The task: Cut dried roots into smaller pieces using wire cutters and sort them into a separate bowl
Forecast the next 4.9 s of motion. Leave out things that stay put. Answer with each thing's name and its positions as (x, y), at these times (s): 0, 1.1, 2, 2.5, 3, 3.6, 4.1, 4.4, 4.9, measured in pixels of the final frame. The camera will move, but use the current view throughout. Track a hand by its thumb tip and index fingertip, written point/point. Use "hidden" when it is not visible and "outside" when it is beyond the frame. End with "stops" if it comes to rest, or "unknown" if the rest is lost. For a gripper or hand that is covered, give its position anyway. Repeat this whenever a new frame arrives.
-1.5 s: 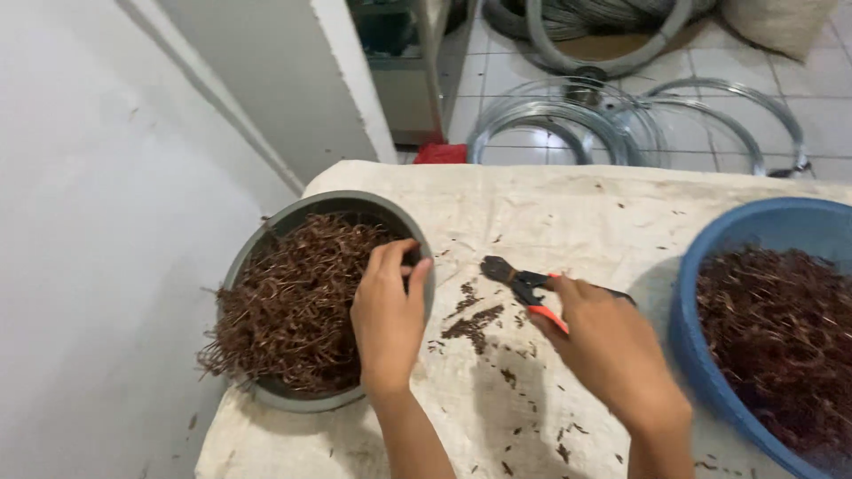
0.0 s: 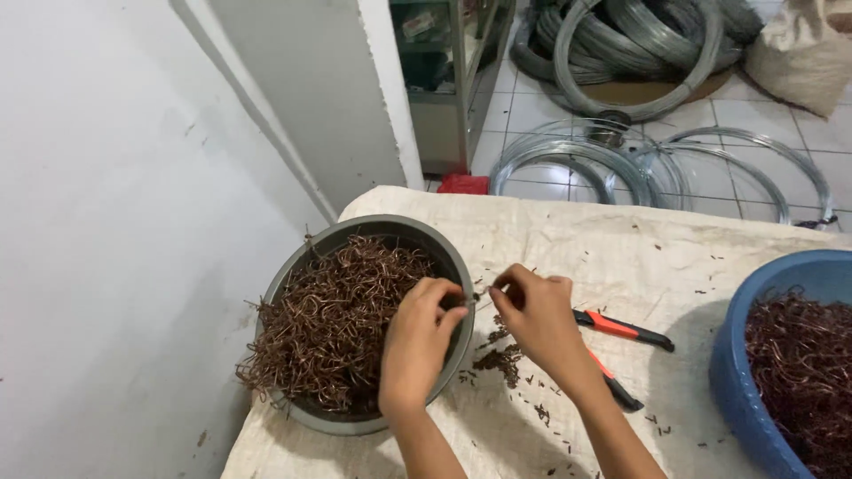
orange and black wire cutters: (586, 335) (586, 335) (586, 335) (586, 335) (586, 335) (586, 335) (587, 326) (584, 314) (576, 304)
thin brown root piece: (479, 295) (570, 308) (591, 292) (605, 285) (594, 286) (575, 279) (568, 280) stops
left hand: (467, 312)/(465, 296) (560, 304)/(555, 311) (572, 296)/(567, 294) (591, 303)/(602, 306) (588, 310)/(584, 309) (571, 302)/(568, 299) (562, 302)/(559, 297) (559, 300)/(553, 296) (557, 299)/(550, 295)
right hand: (489, 291)/(495, 295) (576, 323)/(573, 316) (592, 295)/(592, 286) (610, 286)/(616, 276) (598, 288)/(604, 281) (575, 329)/(591, 301) (590, 343)/(596, 318) (601, 327)/(600, 313) (583, 331)/(581, 319)

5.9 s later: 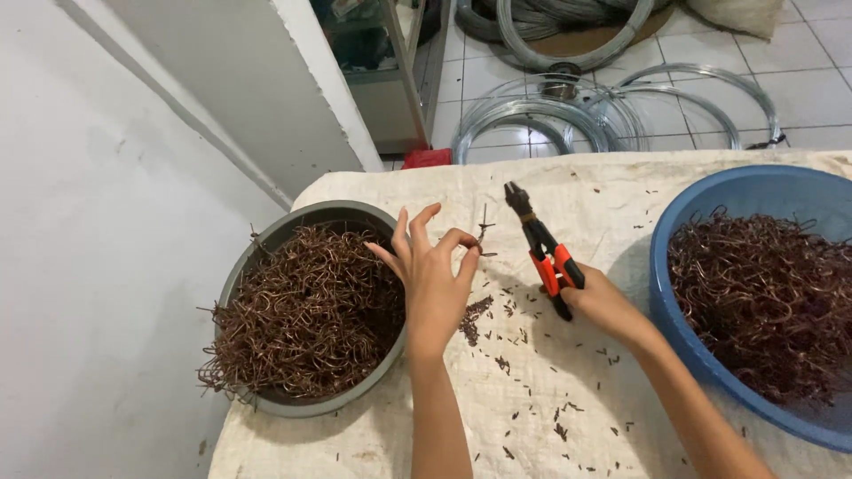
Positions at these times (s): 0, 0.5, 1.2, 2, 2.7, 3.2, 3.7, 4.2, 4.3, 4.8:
orange and black wire cutters: (546, 249) (541, 257) (549, 254) (549, 246) (536, 251) (536, 256) (541, 256) (528, 254) (525, 259) (524, 261)
thin brown root piece: (482, 232) (474, 234) (466, 232) (472, 231) (491, 233) (493, 241) (495, 241) (459, 229) (462, 229) (499, 230)
left hand: (479, 250)/(478, 251) (471, 253)/(469, 252) (463, 251)/(461, 250) (468, 251)/(465, 251) (489, 252)/(489, 253) (490, 257)/(489, 260) (492, 255)/(490, 258) (456, 249)/(455, 248) (459, 247)/(460, 247) (497, 247)/(493, 256)
right hand: (559, 299)/(549, 293) (553, 301)/(553, 270) (557, 294)/(571, 295) (546, 277)/(548, 245) (539, 277)/(552, 228) (542, 280)/(547, 240) (550, 280)/(550, 262) (541, 277)/(550, 232) (529, 291)/(545, 236) (517, 268)/(513, 250)

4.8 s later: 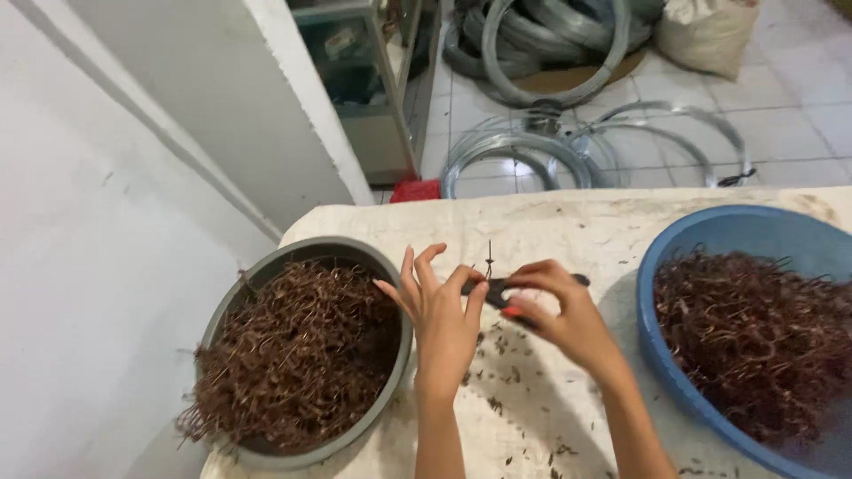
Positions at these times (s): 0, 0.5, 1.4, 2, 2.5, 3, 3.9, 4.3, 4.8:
thin brown root piece: (490, 266) (633, 291) hidden hidden hidden hidden hidden hidden hidden
thin brown root piece: hidden hidden hidden hidden hidden hidden (343, 322) (355, 326) (361, 323)
left hand: (488, 283)/(484, 292) (598, 309)/(595, 277) (401, 311)/(391, 295) (317, 349)/(311, 333) (313, 344)/(319, 335) (318, 335)/(329, 324) (304, 325)/(325, 307) (337, 334)/(339, 324) (337, 332)/(338, 334)
right hand: (507, 303)/(504, 285) (639, 315)/(639, 295) (491, 348)/(500, 320) (363, 380)/(370, 356) (359, 365)/(359, 356) (359, 355)/(358, 351) (363, 329)/(354, 333) (378, 309)/(366, 316) (375, 308)/(363, 314)

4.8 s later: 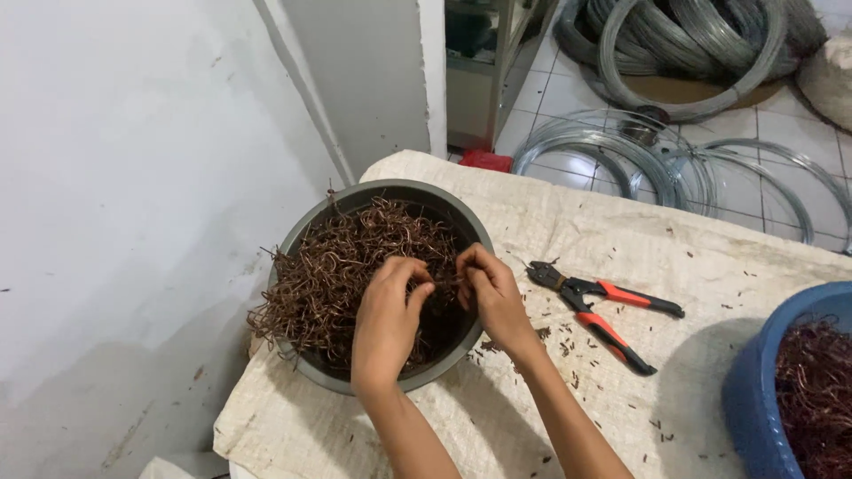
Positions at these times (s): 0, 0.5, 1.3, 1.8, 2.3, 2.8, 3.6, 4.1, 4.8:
orange and black wire cutters: (591, 299) (591, 299) (591, 299) (591, 299) (591, 299) (591, 299) (595, 299) (595, 277) (610, 280)
thin brown root piece: (450, 282) (452, 281) (449, 286) (530, 285) (604, 285) (613, 264) (605, 260) (605, 263) (593, 263)
left hand: (434, 284)/(431, 286) (432, 276)/(434, 281) (429, 282)/(429, 274) (506, 268)/(504, 252) (588, 282)/(585, 273) (609, 274)/(608, 269) (598, 275)/(593, 274) (595, 278)/(590, 279) (578, 278)/(573, 280)
right hand: (469, 272)/(456, 274) (470, 272)/(458, 273) (477, 262)/(463, 269) (566, 290)/(555, 295) (643, 294)/(630, 287) (624, 286)/(626, 282) (606, 347)/(634, 292) (607, 309)/(610, 294) (610, 320)/(610, 325)

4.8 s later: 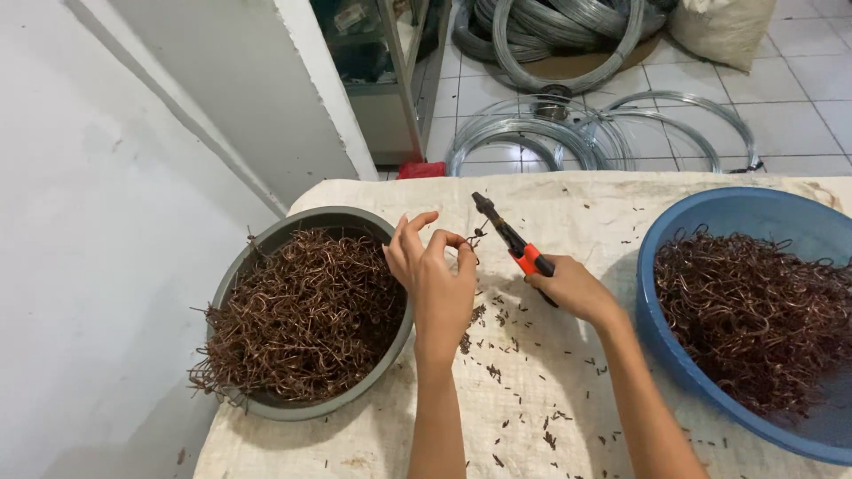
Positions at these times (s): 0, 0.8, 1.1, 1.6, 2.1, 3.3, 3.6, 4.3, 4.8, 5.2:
orange and black wire cutters: (520, 249) (532, 261) (532, 262) (531, 258) (531, 261) (519, 261) (516, 267) stops
thin brown root piece: (475, 237) (485, 229) (492, 230) (498, 232) (502, 229) (464, 233) (471, 233) (552, 245) hidden hidden
left hand: (466, 253)/(465, 256) (473, 242)/(477, 245) (485, 240)/(488, 244) (494, 244)/(499, 250) (495, 246)/(500, 250) (462, 244)/(461, 245) (478, 249)/(474, 250) (554, 265)/(550, 263) (630, 306)/(621, 282) (580, 301)/(569, 270)
right hand: (529, 283)/(532, 288) (531, 289)/(542, 248) (532, 289)/(545, 248) (531, 287)/(544, 245) (529, 288)/(540, 251) (517, 288)/(540, 243) (502, 294)/(532, 248) (553, 261)/(556, 252) (702, 286)/(713, 282) (630, 277)/(642, 276)

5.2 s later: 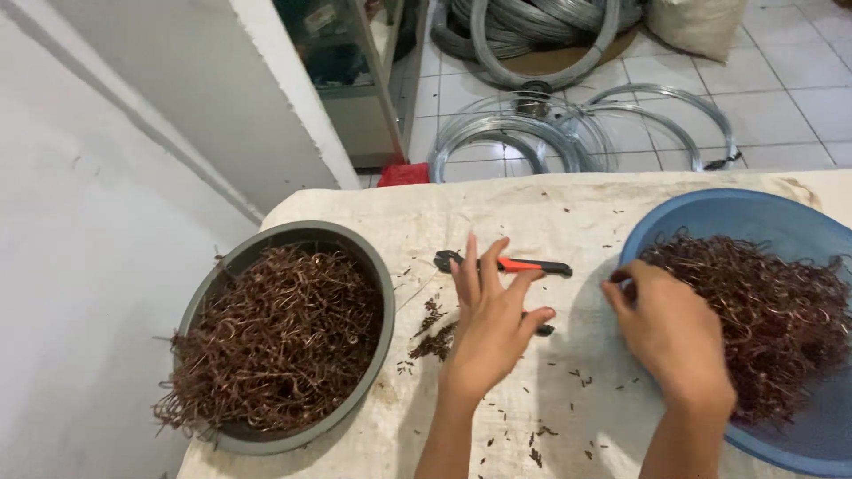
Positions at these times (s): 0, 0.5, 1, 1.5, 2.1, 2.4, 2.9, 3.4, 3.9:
thin brown root piece: hidden hidden hidden hidden (344, 299) (343, 299) (360, 296) (462, 278) (502, 264)
left hand: (554, 312)/(543, 280) (371, 303)/(367, 282) (308, 304)/(325, 289) (301, 304)/(317, 289) (326, 305)/(337, 303) (318, 311)/(326, 302) (343, 306)/(341, 306) (453, 286)/(445, 289) (489, 273)/(490, 278)
right hand: (605, 285)/(618, 283) (423, 334)/(423, 321) (357, 329)/(358, 318) (352, 317)/(357, 308) (354, 294)/(362, 305) (362, 281)/(364, 301) (378, 282)/(372, 286) (474, 284)/(476, 278) (510, 265)/(512, 265)

